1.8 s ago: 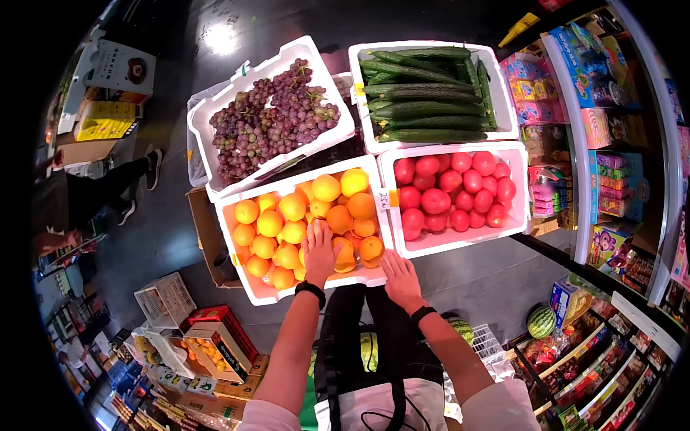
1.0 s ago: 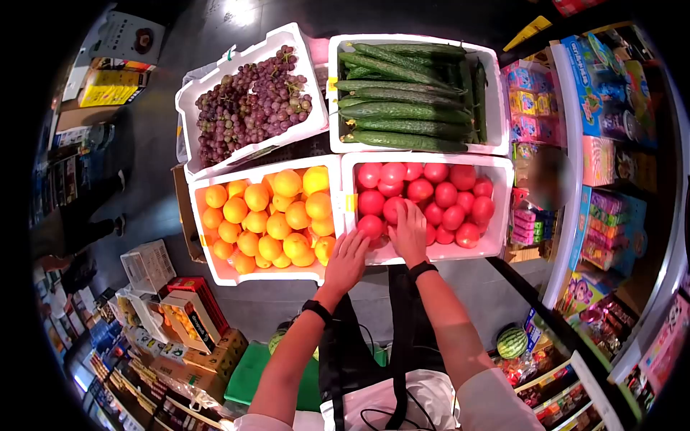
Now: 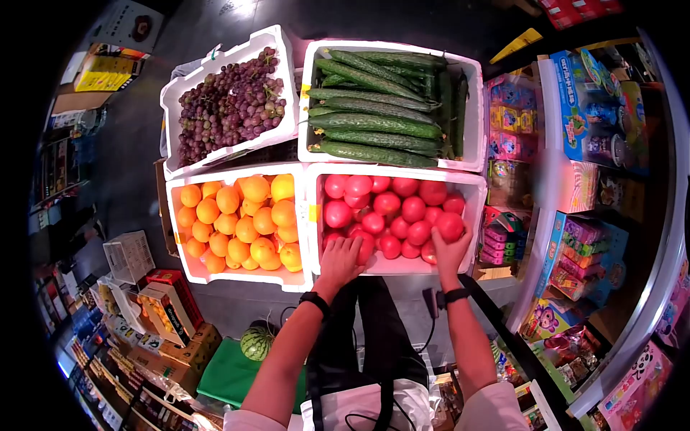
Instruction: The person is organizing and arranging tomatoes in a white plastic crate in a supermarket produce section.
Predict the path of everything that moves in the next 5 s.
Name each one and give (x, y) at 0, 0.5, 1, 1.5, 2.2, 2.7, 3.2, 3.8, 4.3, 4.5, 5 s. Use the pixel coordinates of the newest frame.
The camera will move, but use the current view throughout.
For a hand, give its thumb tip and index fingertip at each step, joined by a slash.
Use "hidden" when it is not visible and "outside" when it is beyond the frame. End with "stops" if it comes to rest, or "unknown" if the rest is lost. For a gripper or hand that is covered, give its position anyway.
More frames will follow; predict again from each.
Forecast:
red tomato: (450, 226) (458, 196) stops
red tomato: (361, 247) (363, 258) (400, 234) (435, 211) stops
red tomato: (358, 186) (358, 186) (358, 186) (358, 186) (359, 188) (417, 234) (402, 239) (392, 237) (390, 233) (389, 231) (388, 226)
red tomato: (335, 186) (335, 186) (335, 186) (335, 186) (335, 186) (335, 186) (335, 186) (340, 182) (344, 194) (353, 230) (347, 222)
left hand: (363, 263)/(359, 233) (364, 270)/(361, 243) (409, 247)/(398, 216) (435, 223)/(430, 193) (340, 232)/(341, 217) (338, 211)/(332, 198) (342, 214)/(333, 196) (344, 191)/(331, 167) (349, 199)/(334, 175) (352, 232)/(338, 206) (347, 228)/(330, 214)
right hand: (433, 226)/(463, 217) (444, 197)/(472, 185) (453, 221)/(469, 213) (458, 230)/(464, 224) (349, 190)/(372, 173) (406, 241)/(429, 218) (393, 248)/(413, 222) (386, 247)/(403, 223) (383, 236)/(396, 214) (377, 231)/(396, 212) (347, 242)/(347, 208)

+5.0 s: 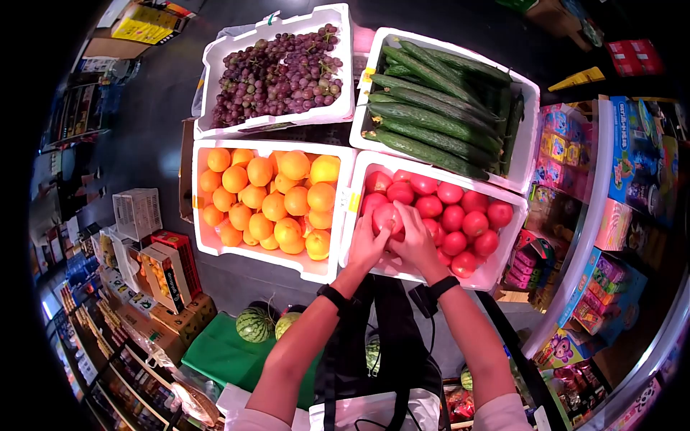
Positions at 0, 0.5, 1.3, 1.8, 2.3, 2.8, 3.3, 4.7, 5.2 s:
red tomato: (431, 232) (431, 232) (431, 232) (431, 232) (431, 232) (431, 232) (431, 232) (444, 254) (440, 251)
red tomato: (388, 219) (379, 182) stops
red tomato: hidden hidden (387, 234) (392, 234) (402, 249) (420, 260) (397, 244) (412, 227) (412, 226)
left hand: (389, 224)/(371, 206) (381, 234)/(379, 222) (374, 267)/(377, 247) (374, 238)/(369, 229) (372, 238)/(374, 224) (401, 271)/(401, 236) (402, 262)/(400, 232) (412, 231)/(413, 206) (407, 230)/(412, 212)
right hand: (386, 240)/(394, 204) (371, 189)/(396, 170) (391, 209)/(404, 193) (390, 241)/(389, 227) (396, 257)/(403, 233) (432, 256)/(411, 254) (410, 265)/(404, 259) (432, 260)/(457, 242) (428, 257)/(451, 236)

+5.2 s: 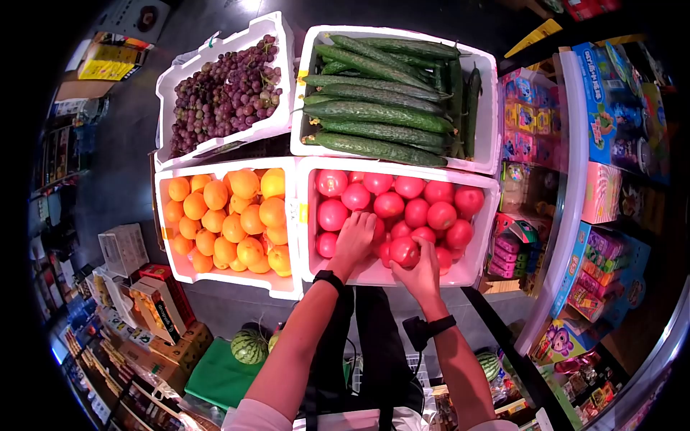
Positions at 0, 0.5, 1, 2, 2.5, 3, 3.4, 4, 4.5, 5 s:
red tomato: (404, 252) (410, 254) (413, 256) (411, 263) (410, 261) (409, 258) (409, 257) (395, 253) (354, 231) (368, 258)
red tomato: (356, 196) (356, 196) (356, 196) (356, 196) (356, 196) (356, 196) (355, 198) (354, 221) (308, 266) (316, 269)
left hand: (370, 233)/(372, 214) (384, 235)/(368, 218) (381, 241)/(367, 209) (388, 213)/(386, 191) (386, 212)/(379, 194) (395, 219)/(389, 192) (366, 208)/(357, 183) (353, 240)/(351, 201) (284, 257)/(323, 252) (291, 251)/(331, 256)
right hand: (393, 260)/(414, 234) (397, 264)/(422, 239) (401, 265)/(425, 241) (399, 271)/(422, 249) (399, 270)/(423, 246) (398, 266)/(422, 243) (398, 266)/(421, 241) (386, 261)/(407, 236) (346, 242)/(358, 214) (363, 265)/(373, 240)

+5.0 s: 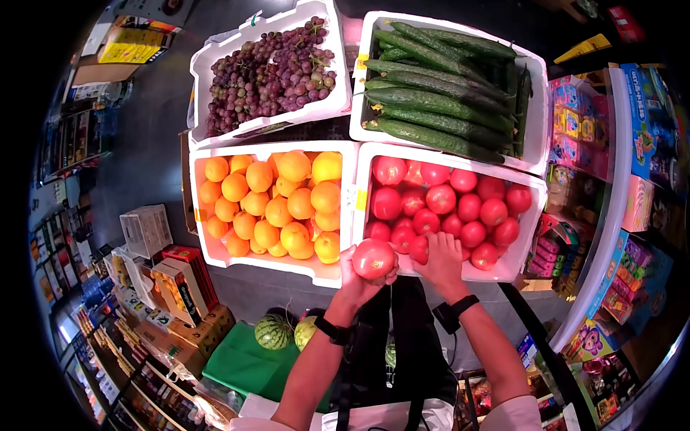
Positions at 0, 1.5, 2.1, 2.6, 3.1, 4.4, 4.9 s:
red tomato: (373, 259) (413, 193) stops
red tomato: hidden hidden (435, 172) (433, 172) (443, 185) (425, 177) (427, 178)
left hand: (350, 239)/(391, 246) (414, 283)/(420, 277) (408, 283)/(412, 276) (392, 279)/(394, 273) (413, 219)/(411, 189) (411, 206)/(412, 179) (412, 215)/(410, 183)
right hand: (416, 256)/(428, 232) (414, 209)/(414, 176) (431, 183)/(456, 174) (421, 170)/(455, 164) (427, 192)/(457, 179) (415, 176)/(443, 170) (422, 176)/(446, 167)

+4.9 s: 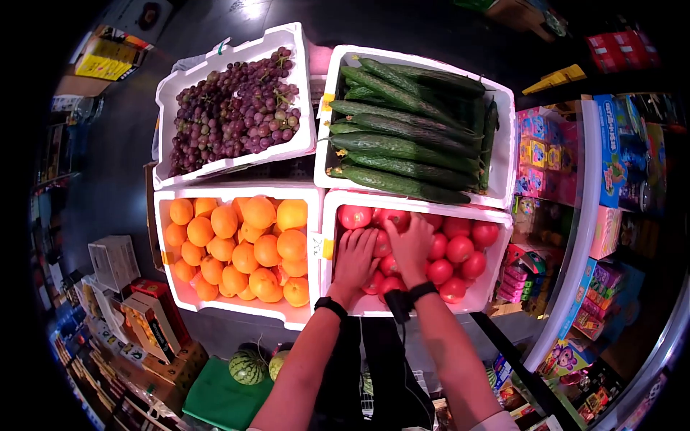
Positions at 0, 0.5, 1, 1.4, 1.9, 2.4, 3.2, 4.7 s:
red tomato: hidden (428, 222) (428, 224) (431, 248) (433, 260) (433, 224) (423, 220) (426, 220)
left hand: (379, 258)/(375, 228) (379, 256)/(371, 228) (371, 278)/(369, 256) (411, 246)/(419, 240) (438, 257)/(427, 240) (410, 253)/(400, 243) (382, 291)/(378, 277) (426, 282)/(417, 269)
right hand: (387, 220)/(412, 209) (417, 224)/(441, 218) (415, 227)/(445, 220) (420, 258)/(446, 237) (428, 279)/(442, 245) (420, 226)/(444, 224) (415, 219)/(437, 225) (432, 302)/(450, 274)

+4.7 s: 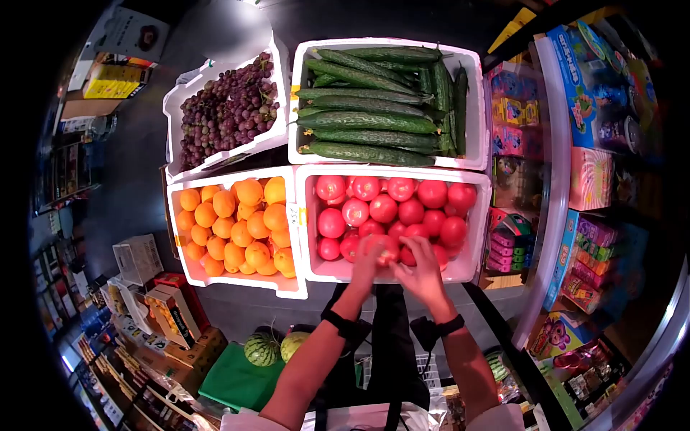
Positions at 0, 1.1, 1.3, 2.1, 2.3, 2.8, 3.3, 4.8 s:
red tomato: (381, 250) (315, 257) (314, 259) (356, 252) (379, 230) (399, 231) (356, 192) (323, 208)
left hand: (394, 245)/(389, 235) (305, 244)/(311, 241) (304, 247)/(311, 243) (338, 230)/(345, 232) (360, 210)/(355, 209) (366, 182)/(353, 179) (331, 220)/(327, 212) (322, 252)/(323, 257)
right hand: (395, 262)/(409, 233) (388, 221)/(381, 196) (386, 227)/(381, 196) (350, 270)/(346, 229) (364, 243)/(376, 208) (385, 239)/(408, 210) (342, 201)/(365, 173) (373, 218)/(373, 214)

